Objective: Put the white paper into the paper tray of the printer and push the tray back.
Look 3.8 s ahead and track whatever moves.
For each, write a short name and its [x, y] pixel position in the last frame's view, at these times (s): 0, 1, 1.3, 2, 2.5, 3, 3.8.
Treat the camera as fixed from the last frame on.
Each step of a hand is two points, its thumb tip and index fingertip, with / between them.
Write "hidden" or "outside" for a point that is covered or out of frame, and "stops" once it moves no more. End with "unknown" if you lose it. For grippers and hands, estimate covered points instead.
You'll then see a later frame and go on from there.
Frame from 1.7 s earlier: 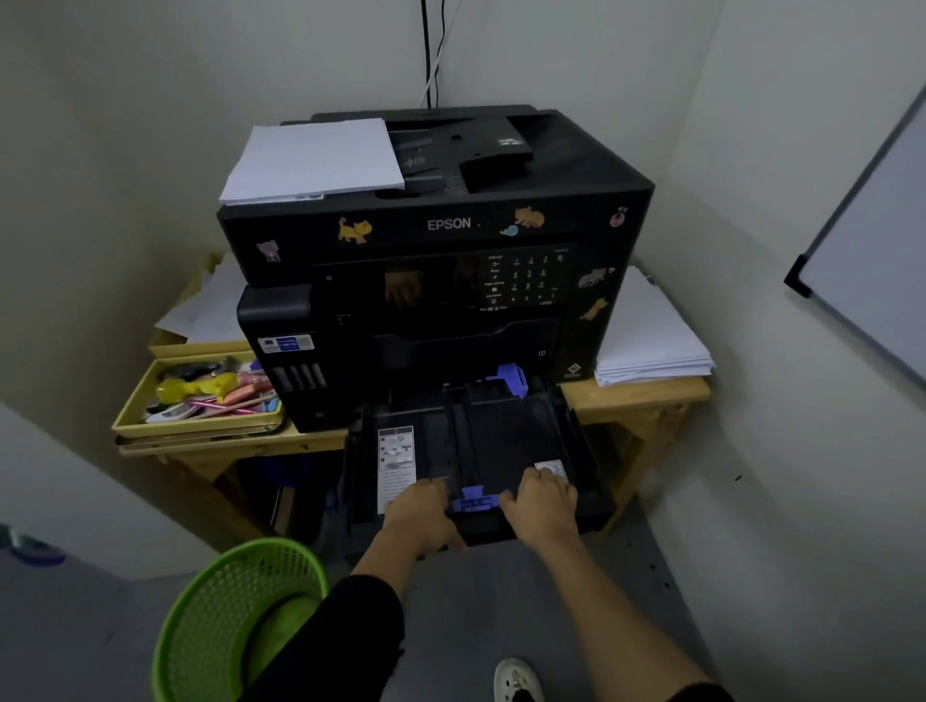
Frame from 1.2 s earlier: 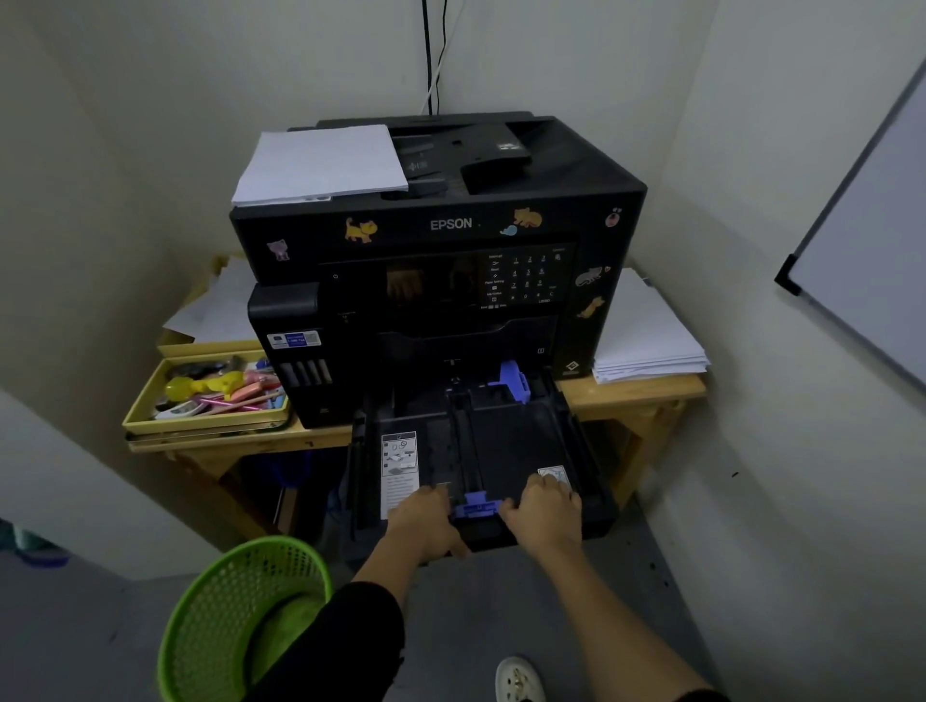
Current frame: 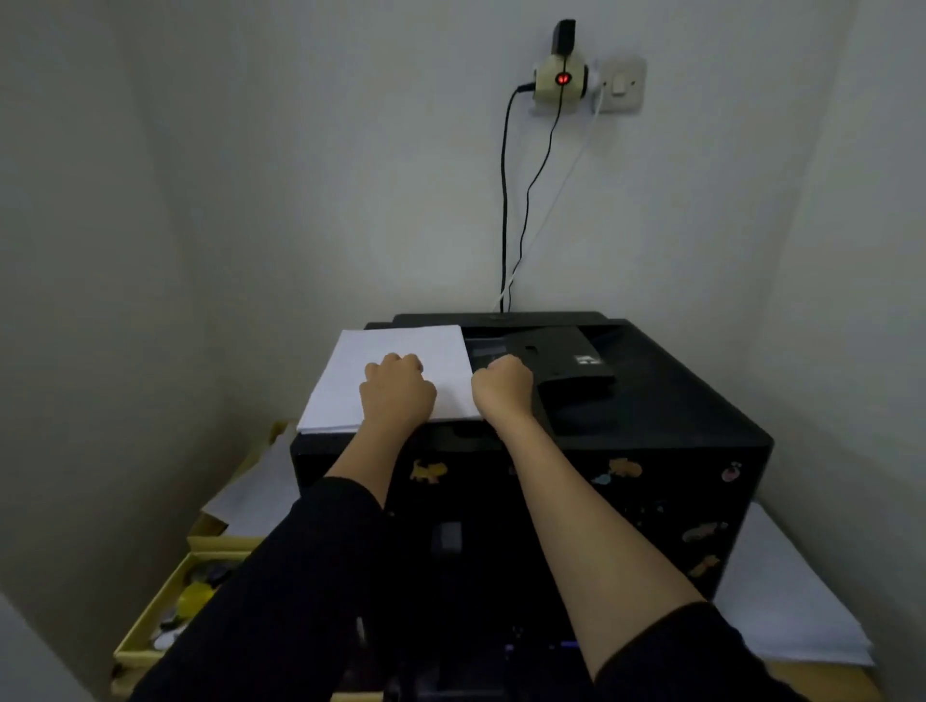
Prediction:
stack of white paper: [394, 375] [439, 323] [430, 248] [431, 262] [473, 309] [568, 663] outside
left hand: [415, 379]/[414, 364] [396, 323]/[379, 337] [374, 249]/[356, 260] [369, 332]/[365, 299] [385, 351]/[391, 340] outside/[477, 669] outside
right hand: [488, 379]/[486, 380] [507, 318]/[511, 319] [494, 284]/[491, 275] [489, 328]/[495, 296] [565, 352]/[551, 333] outside/[671, 697] outside

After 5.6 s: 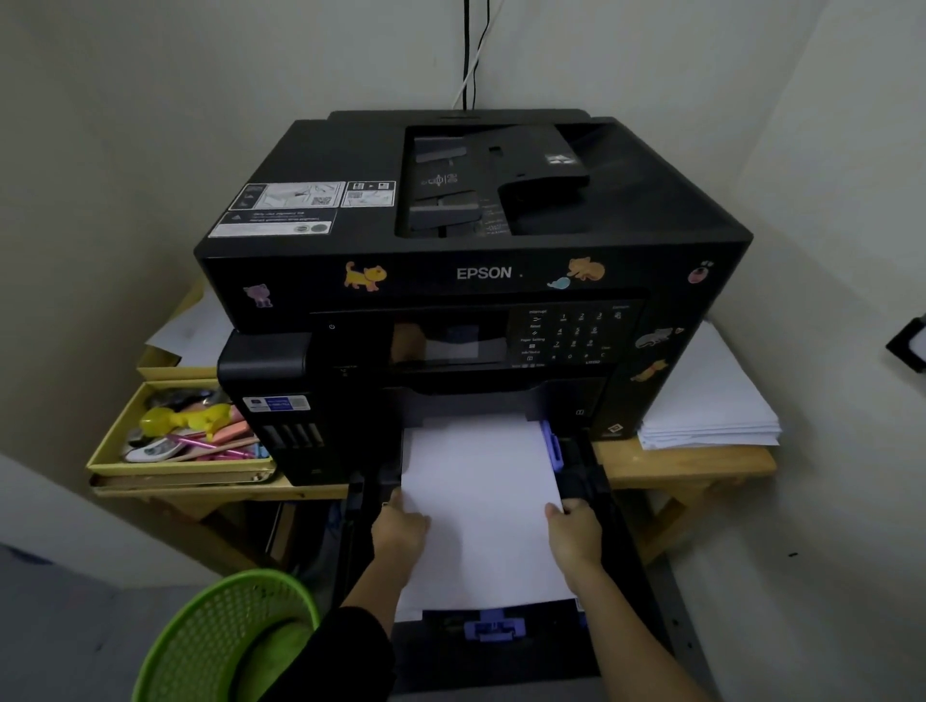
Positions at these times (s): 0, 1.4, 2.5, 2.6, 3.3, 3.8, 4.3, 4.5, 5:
stack of white paper: [482, 510] [479, 516] [486, 511] [487, 510] [479, 473] [475, 445] [474, 421] hidden hidden
black printer paper tray: [489, 550] [489, 550] [493, 544] [494, 543] [486, 502] [480, 472] [479, 439] [479, 435] [479, 430]
left hand: [422, 519]/[395, 493] [471, 563]/[442, 512] [450, 665]/[477, 562] [450, 664]/[479, 562] [441, 576]/[459, 502] [439, 490]/[367, 503] [388, 395]/[408, 421] [397, 388]/[414, 426] [395, 383]/[409, 434]
right hand: [550, 505]/[546, 513] [545, 560]/[536, 512] [545, 646]/[498, 559] [544, 646]/[499, 558] [522, 576]/[493, 502] [541, 487]/[618, 478] [558, 420]/[554, 422] [543, 409]/[544, 412] [557, 372]/[551, 401]

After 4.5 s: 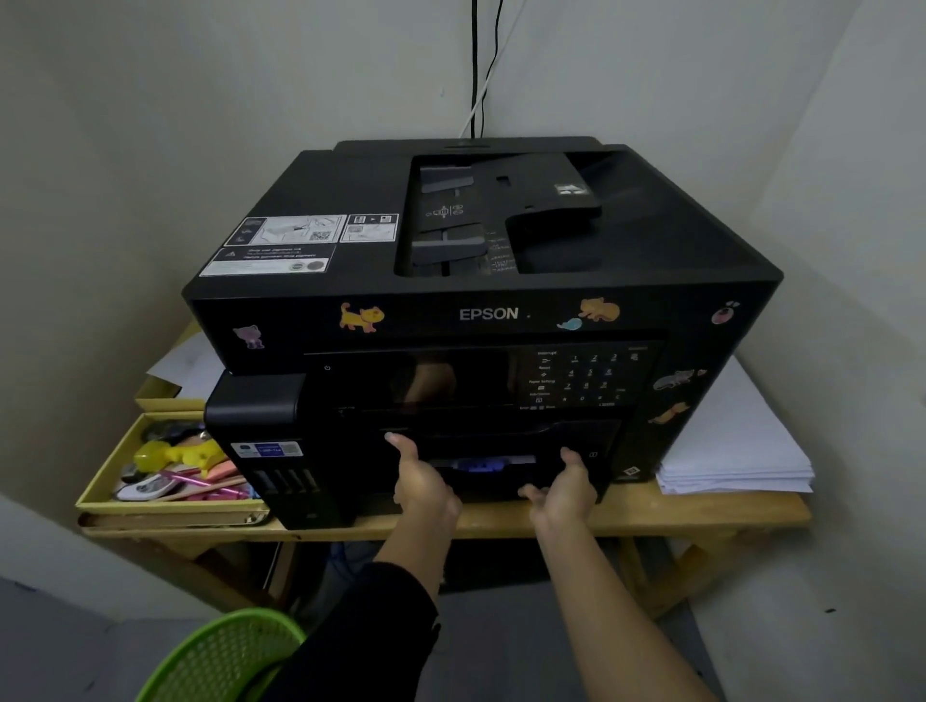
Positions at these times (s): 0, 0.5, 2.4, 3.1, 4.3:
black printer paper tray: [485, 479] [484, 474] [485, 473] [484, 476] [481, 457]
left hand: [397, 428]/[416, 466] [395, 422]/[411, 474] [422, 473]/[416, 483] [428, 461]/[426, 474] [417, 458]/[416, 443]
right hand: [553, 451]/[555, 453] [568, 414]/[562, 441] [541, 477]/[546, 473] [530, 465]/[560, 482] [545, 440]/[548, 430]

